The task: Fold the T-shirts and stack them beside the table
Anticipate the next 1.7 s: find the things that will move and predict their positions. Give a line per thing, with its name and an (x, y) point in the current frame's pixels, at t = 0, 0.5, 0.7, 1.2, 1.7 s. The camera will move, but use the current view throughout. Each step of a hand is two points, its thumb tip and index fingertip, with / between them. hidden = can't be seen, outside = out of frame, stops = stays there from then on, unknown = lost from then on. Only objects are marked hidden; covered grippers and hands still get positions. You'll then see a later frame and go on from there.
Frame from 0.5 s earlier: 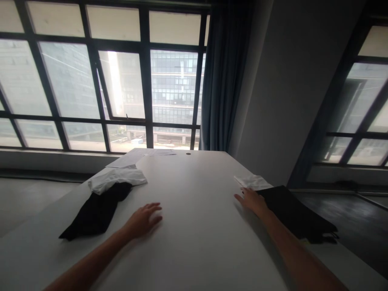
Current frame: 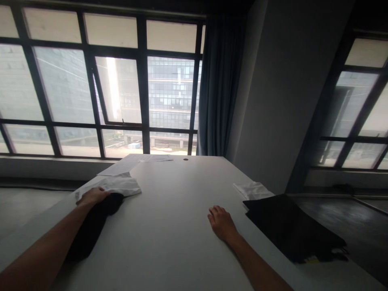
white T-shirt: (119, 187) (133, 184) (190, 216) (189, 226) (187, 225)
right hand: (209, 214)/(209, 211) (210, 215)/(209, 208) (213, 212)/(211, 201) (214, 215)/(209, 205) (213, 212)/(208, 202)

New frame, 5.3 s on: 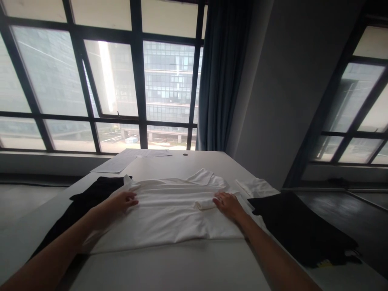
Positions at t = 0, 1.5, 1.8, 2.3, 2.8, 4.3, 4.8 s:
white T-shirt: (173, 213) (166, 234) (162, 234) (159, 233) (156, 232) (165, 229) (162, 233)
left hand: (134, 206)/(134, 198) (80, 241)/(84, 229) (94, 234)/(100, 227) (91, 231)/(94, 228) (89, 228)/(91, 227) unknown
right hand: (214, 199)/(215, 194) (256, 236)/(250, 223) (244, 215)/(242, 216) (227, 209)/(222, 206) (211, 199)/(212, 191) (219, 233)/(210, 210) (227, 220)/(225, 223)

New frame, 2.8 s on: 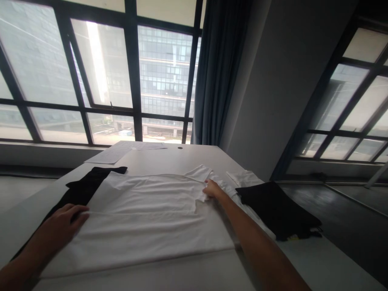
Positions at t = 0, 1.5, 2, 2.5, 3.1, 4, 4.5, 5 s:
white T-shirt: (150, 217) (160, 214) (156, 217) (154, 226) (158, 227) (158, 223) (157, 219) (161, 218)
right hand: (202, 189)/(204, 181) (207, 216)/(201, 197) (216, 205)/(214, 207) (229, 216)/(222, 203) (230, 204)/(234, 209) (222, 187)/(220, 187) (212, 188)/(215, 184) (213, 192)/(212, 190)

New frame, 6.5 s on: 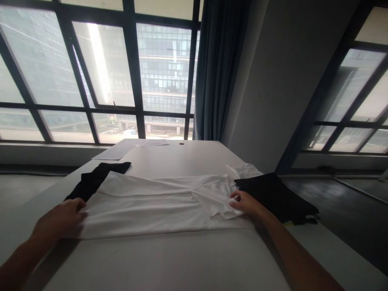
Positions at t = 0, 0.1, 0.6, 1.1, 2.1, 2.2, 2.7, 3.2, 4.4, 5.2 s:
white T-shirt: (164, 205) (162, 205) (164, 207) (162, 206) (168, 200) (169, 200) (156, 201) (162, 201) (188, 206) (190, 195)
left hand: (93, 209)/(90, 212) (122, 209)/(119, 213) (214, 214)/(212, 214) (206, 219)/(201, 219) (145, 197)/(146, 188) (136, 199)/(137, 190) (127, 209)/(130, 209) (132, 216)/(138, 205) (155, 222)/(161, 223) (163, 201)/(161, 205)
right hand: (229, 205)/(230, 200) (227, 203)/(229, 200) (227, 201)/(226, 197) (234, 211)/(234, 208) (213, 186)/(215, 179) (209, 183)/(214, 178) (185, 173)/(190, 167) (176, 177)/(182, 172) (223, 208)/(211, 200) (216, 201)/(218, 207)

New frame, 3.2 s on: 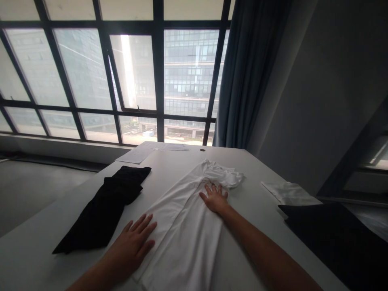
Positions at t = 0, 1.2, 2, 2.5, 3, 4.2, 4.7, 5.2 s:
white T-shirt: (185, 222) (222, 240) (228, 228) (226, 222) (228, 249) (220, 238) (215, 246) (206, 232)
left hand: (152, 241)/(158, 225) (180, 260)/(189, 262) (195, 236)/(189, 236) (196, 247)/(193, 236) (196, 278)/(193, 269) (213, 245)/(206, 219) (196, 230)/(193, 227) (183, 184)/(184, 182)
right hand: (200, 193)/(206, 185) (273, 253)/(251, 233) (267, 246)/(267, 252) (266, 249)/(267, 240) (282, 284)/(289, 277) (229, 225)/(227, 210) (223, 215)/(222, 215) (220, 193)/(221, 190)

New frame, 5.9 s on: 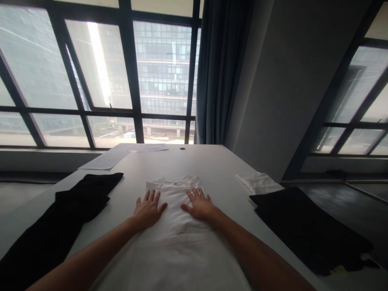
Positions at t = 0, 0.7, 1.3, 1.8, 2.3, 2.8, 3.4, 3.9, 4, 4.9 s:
white T-shirt: (178, 234) (182, 228) (180, 236) (172, 202) (172, 208) (173, 211) (170, 208) (168, 214) (169, 219) (178, 220)
left hand: (166, 201)/(161, 190) (145, 217)/(155, 214) (132, 264)/(148, 262) (137, 189)/(141, 189) (139, 215)/(144, 206) (157, 208)/(154, 198) (167, 212)/(164, 199) (155, 223)/(148, 207) (155, 232)/(149, 213) (155, 248)/(154, 222)
right hand: (181, 201)/(187, 188) (209, 208)/(199, 200) (218, 241)/(212, 235) (203, 192)/(201, 192) (203, 207)/(199, 198) (190, 205)/(190, 195) (175, 204)/(181, 192) (179, 211)/(184, 197) (181, 213)/(184, 199) (199, 206)/(206, 205)

